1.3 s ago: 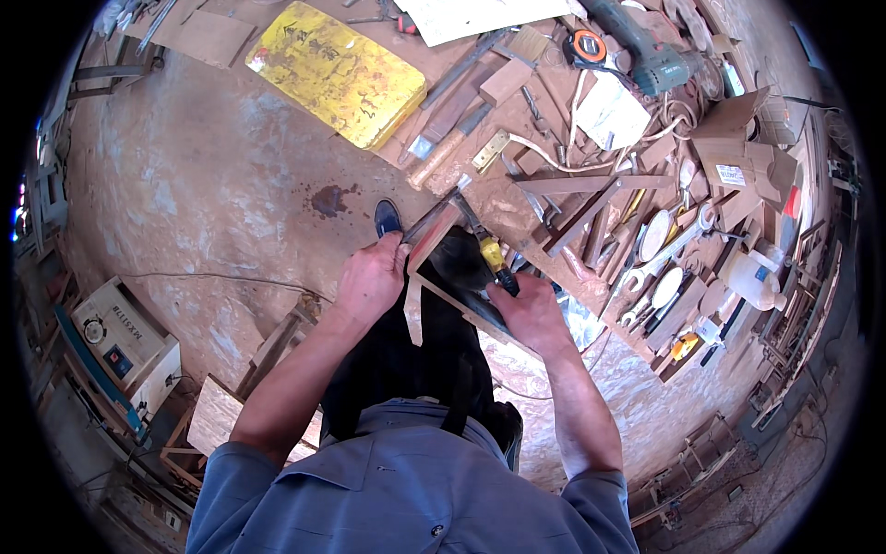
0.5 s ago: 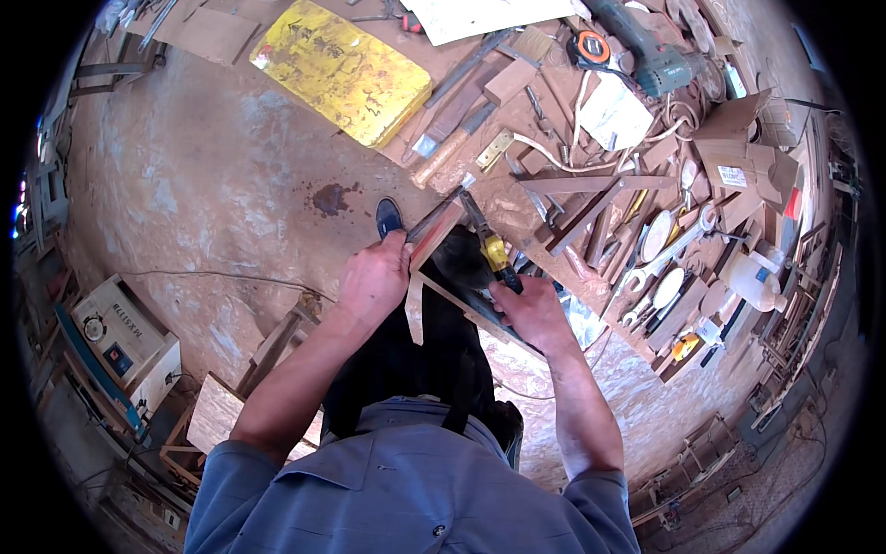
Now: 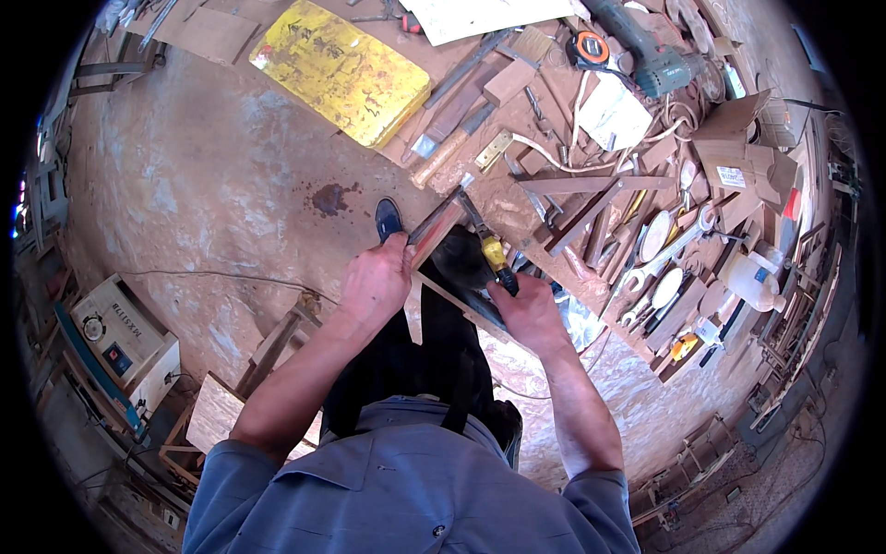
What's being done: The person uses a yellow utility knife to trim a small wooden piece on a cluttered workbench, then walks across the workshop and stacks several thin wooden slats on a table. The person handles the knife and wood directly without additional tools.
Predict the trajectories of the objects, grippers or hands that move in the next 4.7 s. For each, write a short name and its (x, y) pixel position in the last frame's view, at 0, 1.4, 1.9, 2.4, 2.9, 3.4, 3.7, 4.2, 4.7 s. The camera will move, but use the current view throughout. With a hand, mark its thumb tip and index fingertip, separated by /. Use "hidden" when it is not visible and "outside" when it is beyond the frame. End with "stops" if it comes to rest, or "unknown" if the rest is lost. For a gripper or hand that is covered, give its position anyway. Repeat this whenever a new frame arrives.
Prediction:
yellow and black handled pliers: (491, 249) (500, 246) (470, 244) (493, 234) (466, 249) (466, 259) (480, 243) (472, 258) (487, 254)
left hand: (409, 252)/(402, 242) (421, 250)/(420, 258) (412, 243)/(414, 245) (410, 244)/(407, 237) stops
right hand: (491, 286)/(506, 295) (486, 284)/(495, 288) (473, 273)/(482, 276) (479, 274)/(488, 278) (473, 281)/(483, 283) (476, 291)/(487, 291) (475, 279)/(485, 279) (477, 287)/(489, 288) (481, 287)/(492, 287)

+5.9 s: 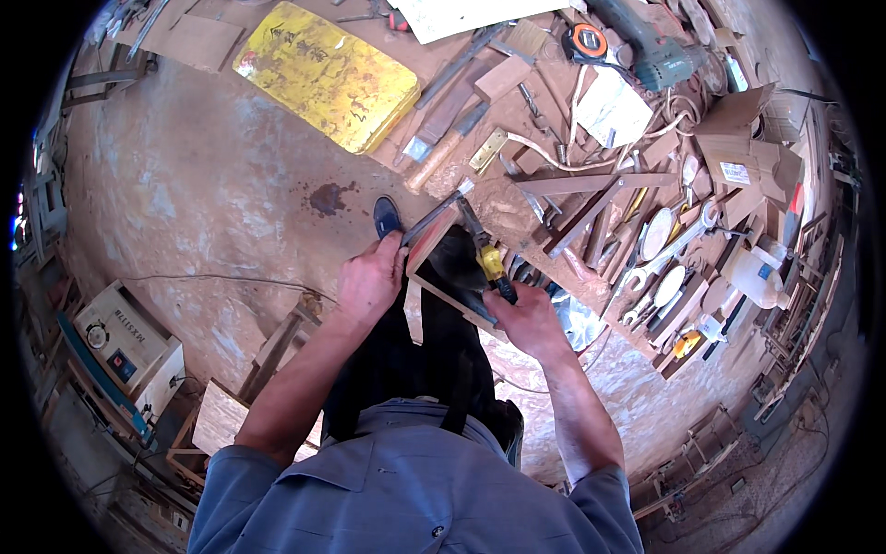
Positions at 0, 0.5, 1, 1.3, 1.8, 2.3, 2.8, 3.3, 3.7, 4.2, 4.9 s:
yellow and black handled pliers: (489, 256) (490, 256) (486, 257) (494, 258) (489, 243) (491, 243) (466, 253) (564, 185) (566, 152) stops
long thin metal chisel blade: (432, 215) (433, 214) (435, 217) (433, 217) (430, 219) (430, 218) (429, 217) (428, 238) (424, 252) (568, 384) (532, 452)
left hand: (403, 250)/(400, 236) (405, 253)/(400, 236) (405, 256)/(401, 240) (407, 254)/(403, 241) (404, 249)/(402, 241) (403, 247)/(403, 243) (405, 246)/(404, 242) (403, 275)/(415, 283) (398, 301)/(419, 314) (463, 372)/(462, 352) (475, 299)/(451, 301)
right hand: (489, 295)/(500, 309) (490, 293)/(500, 315) (484, 295)/(502, 301) (488, 296)/(500, 300) (481, 277)/(493, 281) (477, 277)/(488, 277) (471, 284)/(482, 284) (547, 218)/(554, 227) (527, 233)/(533, 223) (538, 397)/(515, 396) (524, 460)/(528, 450)

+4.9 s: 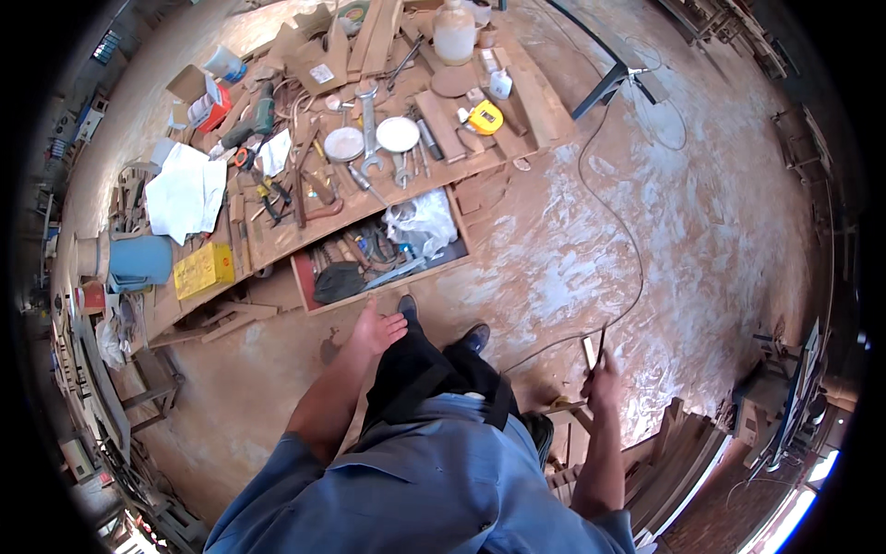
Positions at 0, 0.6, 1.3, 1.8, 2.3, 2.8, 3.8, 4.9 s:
long thin metal chisel blade: (601, 349) (628, 264) (586, 124) (652, 95) (651, 48) (627, 24) (593, 28) outside
wooden tool drawer: (381, 252) (387, 262) (394, 226) (394, 226) hidden hidden hidden hidden
left hand: (370, 294)/(389, 315) (400, 293)/(399, 285) (391, 264)/(391, 264) (551, 219)/(546, 231) (585, 173)/(588, 188) (555, 36)/(552, 46) outside outside
right hand: (599, 363)/(598, 351) (634, 265)/(627, 268) (584, 127)/(582, 127) (677, 100)/(662, 101) (674, 50)/(663, 53) (629, 22)/(629, 27) (597, 26)/(596, 32) outside

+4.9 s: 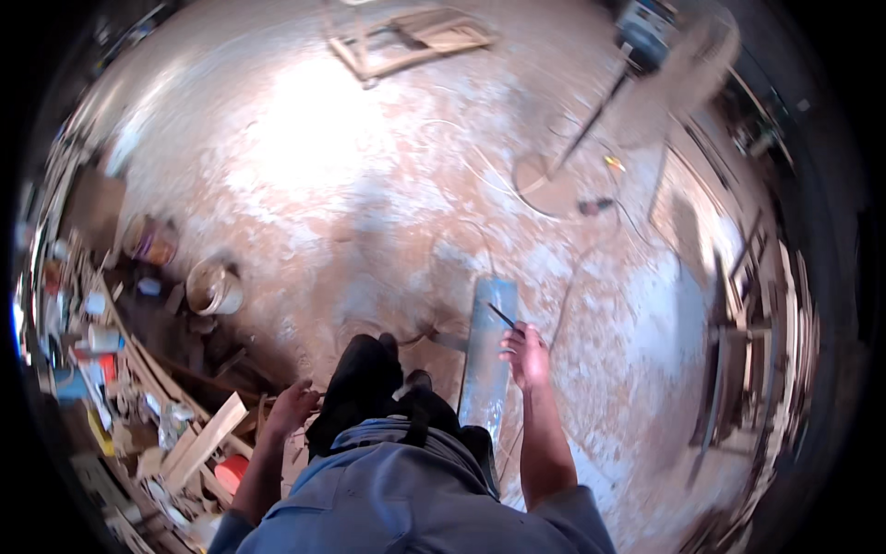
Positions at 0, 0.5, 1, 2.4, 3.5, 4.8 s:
long thin metal chisel blade: (505, 319) (444, 209) (239, 170) (200, 353) (154, 352) (105, 226)
left hand: (316, 390)/(314, 379) (323, 278)/(317, 270) (229, 250)/(227, 257) (196, 318)/(210, 316) (324, 261)/(341, 266) (210, 258)/(221, 272)
right hand: (526, 328)/(514, 328) (456, 239)/(450, 234) (262, 174)/(261, 178) (202, 307)/(211, 304) (163, 325)/(167, 319) (116, 209)/(118, 215)

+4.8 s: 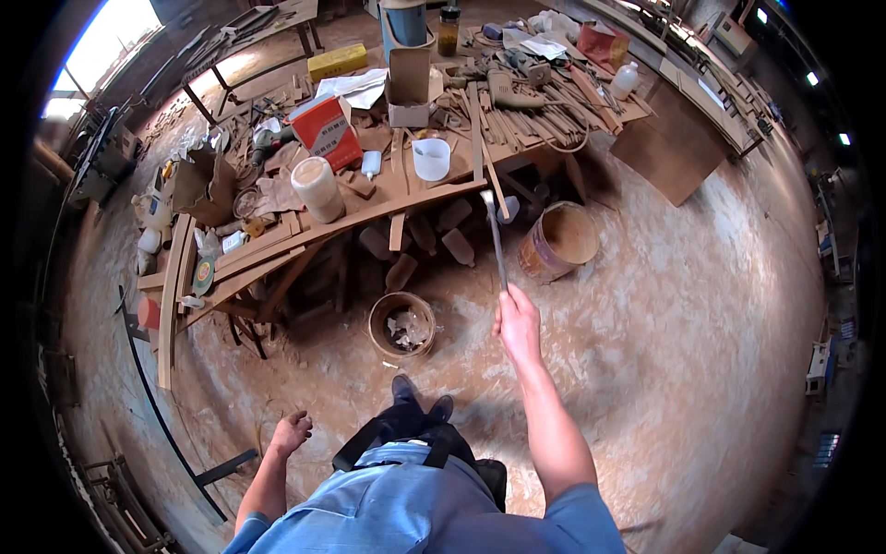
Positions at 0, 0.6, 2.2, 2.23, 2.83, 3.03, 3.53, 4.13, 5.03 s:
left hand: (309, 421)/(305, 413) (352, 486)/(354, 482) (289, 525)/(300, 531) (290, 525)/(302, 532) (192, 478)/(200, 483) (183, 485)/(192, 489) (192, 489)/(199, 489) (113, 382)/(117, 383) (112, 235)/(115, 236)
right hand: (502, 294)/(496, 288) (461, 156)/(470, 162) (168, 392)/(174, 395) (165, 391)/(171, 394) (126, 380)/(136, 377) (115, 387)/(127, 386) (131, 371)/(138, 373) (117, 299)/(120, 302) (138, 188)/(141, 191)

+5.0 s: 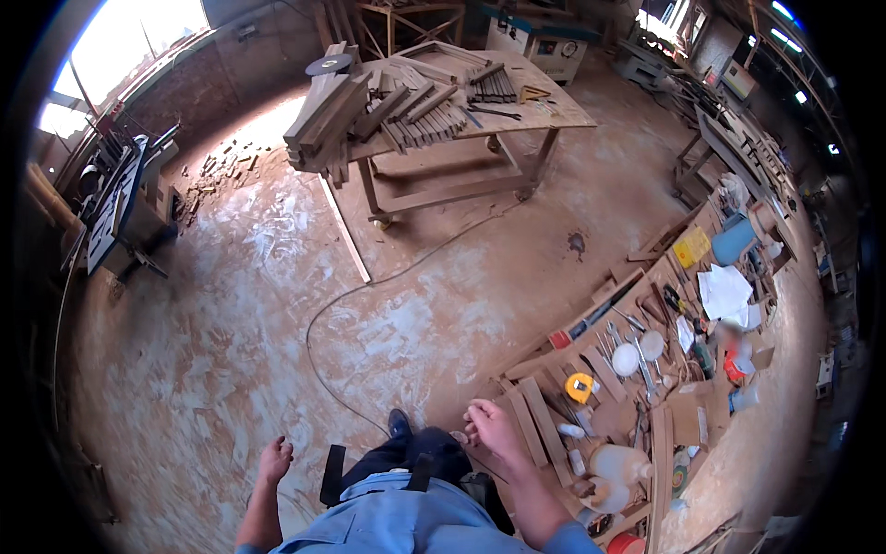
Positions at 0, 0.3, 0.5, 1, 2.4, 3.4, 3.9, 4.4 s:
green and gold cigarette pack: (545, 102) (545, 102) (545, 102) (545, 102) (543, 114) (491, 81) (496, 90) (491, 99)
left hand: (290, 446)/(284, 436) (305, 379)/(299, 368) (315, 308)/(308, 296) (396, 199)/(386, 183) (424, 119)/(414, 113) (502, 83)/(483, 85) (509, 99)/(489, 92) (505, 104)/(483, 100)
right hand: (472, 408)/(466, 406) (479, 355)/(473, 357) (478, 310)/(472, 314) (510, 264)/(505, 270) (545, 124)/(550, 114) (508, 97)/(503, 89) (503, 100)/(500, 98) (503, 87)/(500, 85)

